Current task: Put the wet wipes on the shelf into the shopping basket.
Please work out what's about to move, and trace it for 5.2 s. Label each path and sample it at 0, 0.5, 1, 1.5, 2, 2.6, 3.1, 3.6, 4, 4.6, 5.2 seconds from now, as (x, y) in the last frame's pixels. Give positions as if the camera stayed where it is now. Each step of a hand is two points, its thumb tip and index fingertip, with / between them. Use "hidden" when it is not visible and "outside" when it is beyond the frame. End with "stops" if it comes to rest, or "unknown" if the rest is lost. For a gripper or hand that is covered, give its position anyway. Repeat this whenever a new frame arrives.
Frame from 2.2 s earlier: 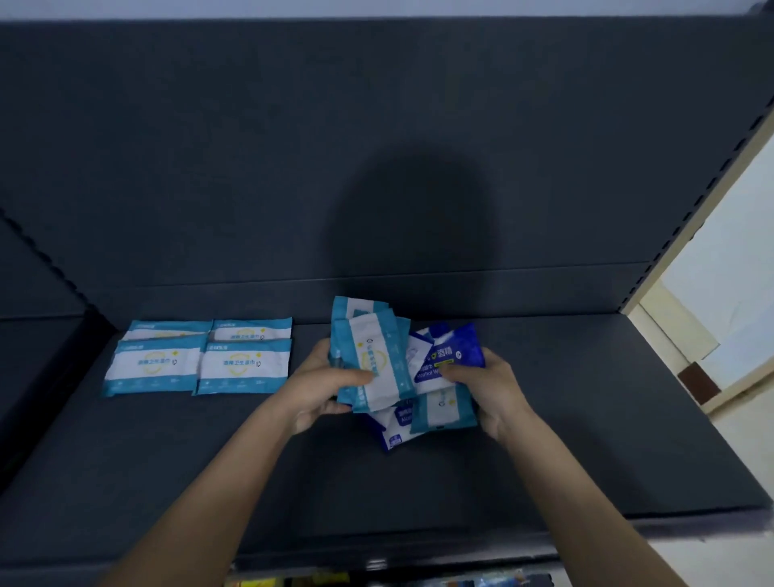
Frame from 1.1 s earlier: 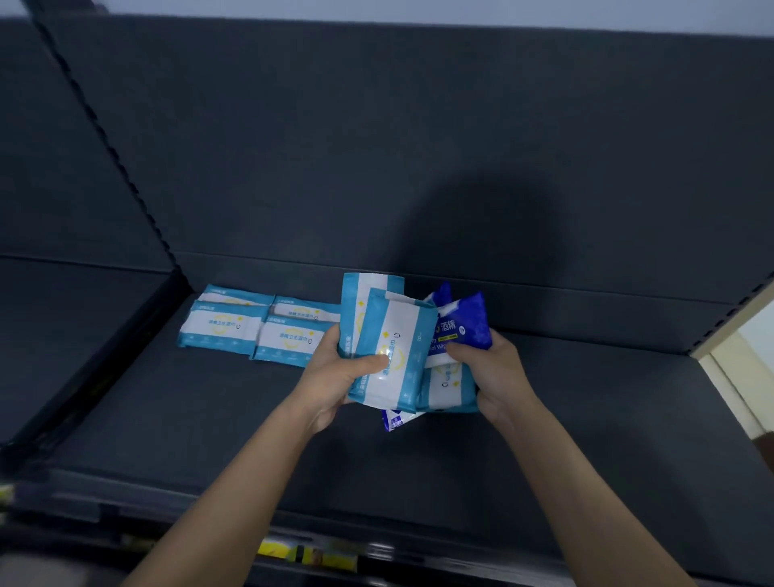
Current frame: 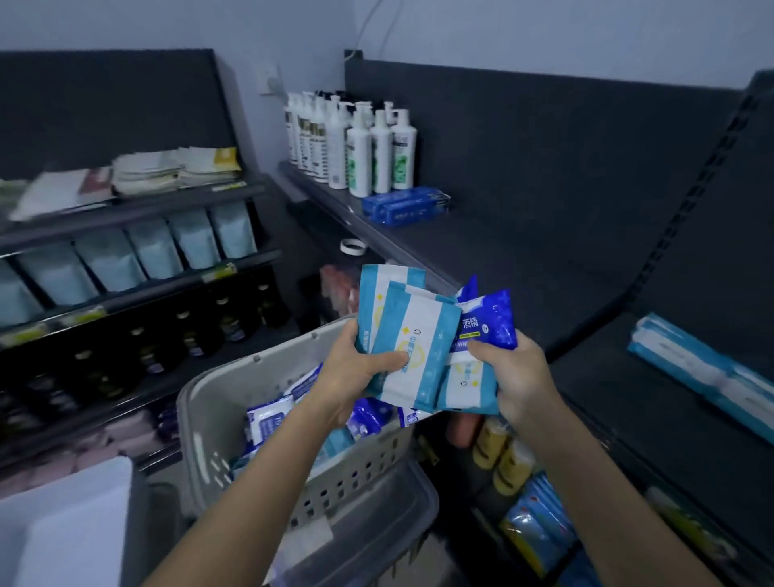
bunch of teal and blue wet wipe packs: (431, 343) (293, 377) (314, 414) (294, 441) stops
pair of teal wet wipe packs: (677, 353) (677, 353) (677, 353) (677, 353) (677, 353) (676, 357) (678, 335) (580, 288) (415, 320) (267, 403) (275, 405)
pair of teal wet wipe packs: (747, 399) (747, 399) (747, 399) (747, 399) (747, 399) (759, 413) (750, 385) (631, 321) (471, 340) (332, 401) (334, 406)
left hand: (409, 359)/(389, 325) (274, 395)/(252, 373) (304, 393)/(285, 362) (481, 378)/(480, 344) (658, 367)/(651, 344) (678, 357)/(657, 318) (681, 341)/(675, 316) (585, 298)/(580, 275) (424, 330)/(412, 308) (266, 408)/(253, 391) (287, 427)/(243, 382)
right hand: (465, 346)/(469, 332) (322, 374)/(319, 359) (363, 376)/(366, 365) (557, 382)/(552, 375) (766, 407)/(760, 392) (760, 409)/outside (750, 381)/outside (634, 315)/(655, 297) (469, 337)/(482, 314) (324, 400)/(333, 377) (328, 416)/(320, 354)

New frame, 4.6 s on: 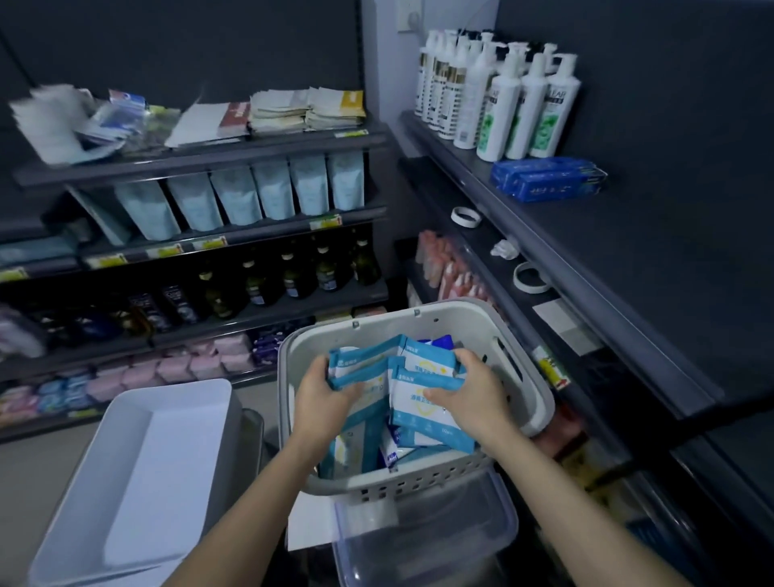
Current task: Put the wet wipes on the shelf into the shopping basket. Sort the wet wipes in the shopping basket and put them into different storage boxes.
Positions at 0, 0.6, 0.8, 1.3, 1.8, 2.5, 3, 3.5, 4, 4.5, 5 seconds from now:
pair of teal wet wipe packs: (362, 379) (366, 377) (361, 376) (335, 365) (355, 346) (286, 358) (244, 393) (199, 406) (81, 468) (142, 490) (127, 495)
pair of teal wet wipe packs: (429, 395) (427, 394) (425, 391) (430, 367) (377, 352) (298, 365) (259, 401) (215, 414) (81, 472) (133, 489) (119, 494)
teal and white wet wipe packs: hidden hidden hidden hidden hidden (346, 443) (344, 396) (299, 358) (187, 414) (196, 466) (187, 466)
left hand: (360, 384)/(351, 363) (375, 405)/(339, 346) (374, 398)/(336, 352) (343, 359)/(323, 360) (369, 328)/(360, 337) (310, 359)/(274, 351) (268, 379)/(234, 377) (212, 393)/(206, 389) (92, 452)/(60, 453) (144, 482)/(122, 480) (140, 459)/(121, 442)
right hand: (423, 394)/(437, 370) (420, 407)/(420, 336) (417, 407)/(426, 336) (428, 365)/(437, 343) (382, 327)/(369, 344) (346, 421)/(353, 369) (352, 362)/(350, 361) (293, 309)/(294, 326) (169, 361)/(174, 373) (184, 426)/(181, 434) (175, 428)/(176, 432)

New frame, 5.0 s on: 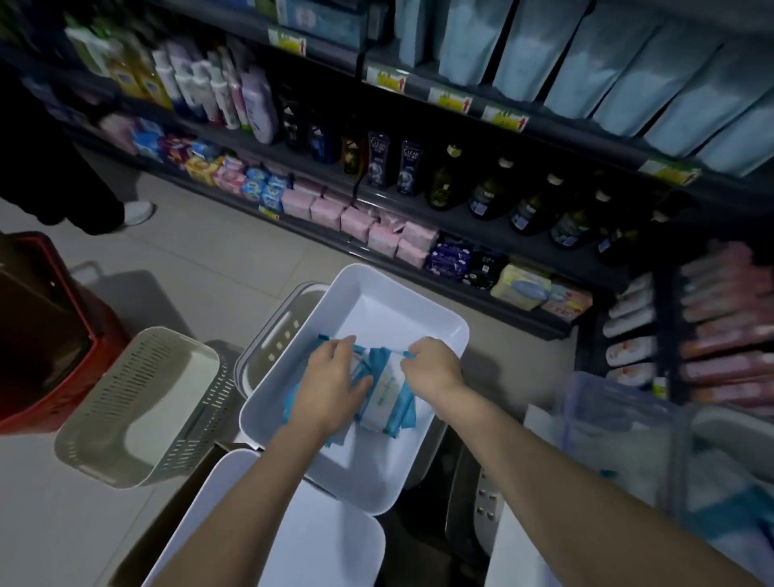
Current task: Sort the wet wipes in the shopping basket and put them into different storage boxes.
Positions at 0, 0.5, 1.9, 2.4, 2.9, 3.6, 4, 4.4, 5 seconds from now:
bunch of teal wet wipe packs: hidden outside (756, 567) outside outside outside outside (738, 475) (638, 444)
left hand: (369, 375)/(353, 336) (729, 497)/(675, 408) outside/(765, 513) outside outside/(745, 539) outside outside outside (732, 494)/(695, 451)
right hand: (412, 361)/(407, 363) outside/(764, 446) outside outside outside outside outside outside outside

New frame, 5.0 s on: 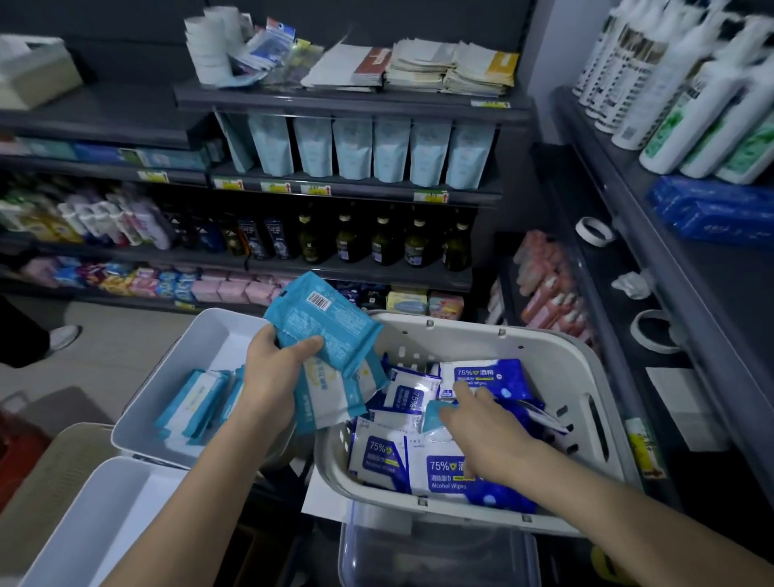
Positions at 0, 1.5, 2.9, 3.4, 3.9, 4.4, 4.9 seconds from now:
bunch of teal wet wipe packs: (327, 345) (205, 411) (226, 406) stops
blue alcohol wipe packs: (481, 381) (227, 391) (166, 527) stops
bunch of blue alcohol wipe packs: hidden hidden hidden (395, 424) (395, 424) (396, 420) (374, 366)
bunch of white-backed blue wipe packs: hidden hidden hidden hidden (485, 380) (471, 381) (460, 376)
left hand: (321, 339)/(310, 326) (168, 423)/(158, 412) (128, 476)/(127, 452) (361, 389)/(363, 376) (406, 462)/(389, 388) (415, 432)/(399, 399) (386, 361)/(354, 352)
right hand: (474, 460)/(453, 422) (211, 393)/(223, 383) (146, 437)/(156, 427) (439, 384)/(440, 383) (494, 412)/(487, 398) (487, 397)/(485, 377) (481, 378)/(478, 372)

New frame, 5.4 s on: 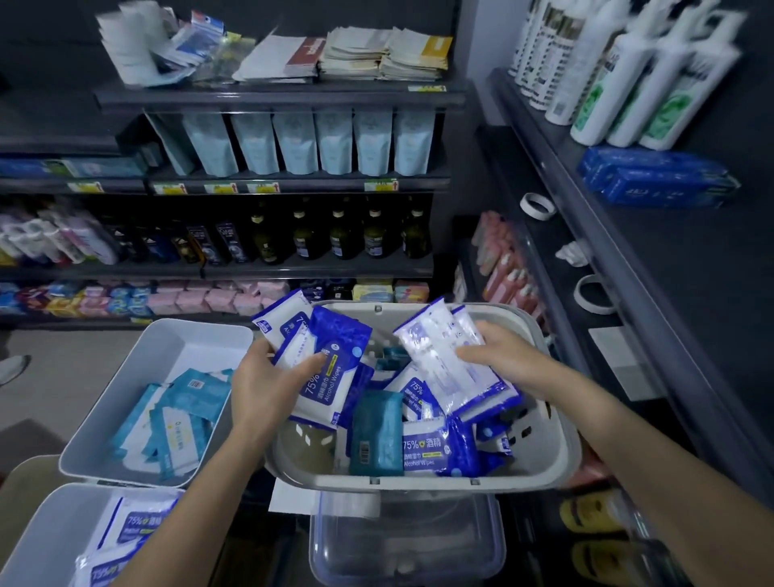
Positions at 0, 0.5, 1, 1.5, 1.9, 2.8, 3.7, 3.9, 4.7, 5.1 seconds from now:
bunch of blue alcohol wipe packs: (317, 357) (321, 363) (323, 362) (308, 341) (228, 357) outside outside outside (78, 584) (78, 584)
bunch of white-backed blue wipe packs: (453, 361) (431, 422) (423, 405) (419, 322) (343, 314) (64, 549) (97, 575) (90, 573) (126, 539) (126, 539)
left hand: (325, 352)/(294, 347) (325, 359)/(294, 351) (327, 358)/(292, 350) (314, 338)/(282, 333) (236, 354)/(196, 354) outside outside outside (266, 419)/(267, 402) (358, 396)/(355, 383)
right hand: (456, 352)/(446, 342) (426, 436)/(457, 379) (424, 417)/(436, 400) (413, 332)/(420, 311) (335, 335)/(347, 304) (47, 579)/(70, 536) (108, 566)/(107, 546) (95, 560)/(106, 528) (365, 394)/(361, 389) (448, 390)/(456, 366)

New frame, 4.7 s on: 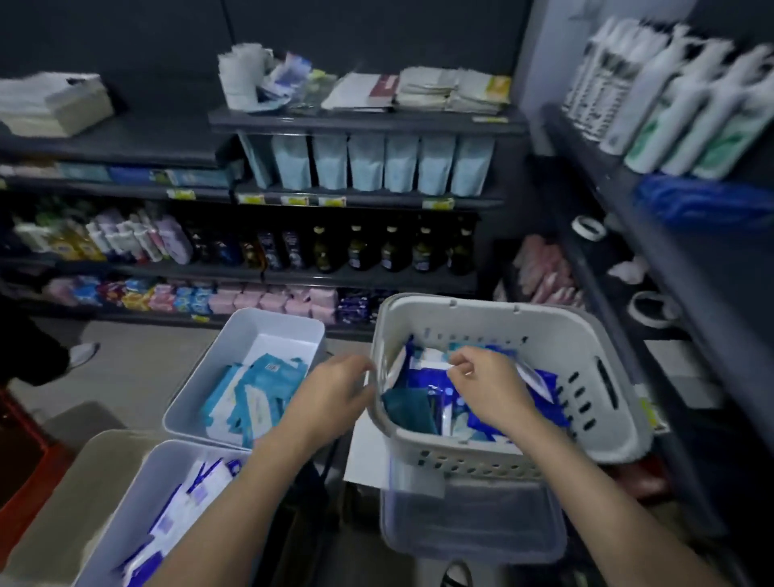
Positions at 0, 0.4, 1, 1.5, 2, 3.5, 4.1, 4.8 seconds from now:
teal wet wipe pack with barcode: (409, 409) (409, 409) (428, 420) (446, 403) (445, 415) (426, 336) (249, 327) (214, 396)
bunch of blue and white wipe packs: hidden (497, 389) (506, 381) (534, 349) (516, 378) (500, 301) (361, 287) (286, 341)
left hand: (373, 379)/(371, 367) (439, 374)/(434, 364) (414, 419)/(420, 395) (436, 375)/(434, 369) (440, 404)/(434, 392) (411, 317)/(406, 322) (236, 317)/(227, 325) (236, 420)/(236, 408)
right hand: (454, 368)/(447, 364) (516, 378)/(521, 360) (488, 419)/(488, 353) (544, 354)/(543, 333) (518, 383)/(524, 353) (505, 310)/(509, 287) (371, 293)/(378, 271) (299, 345)/(303, 325)

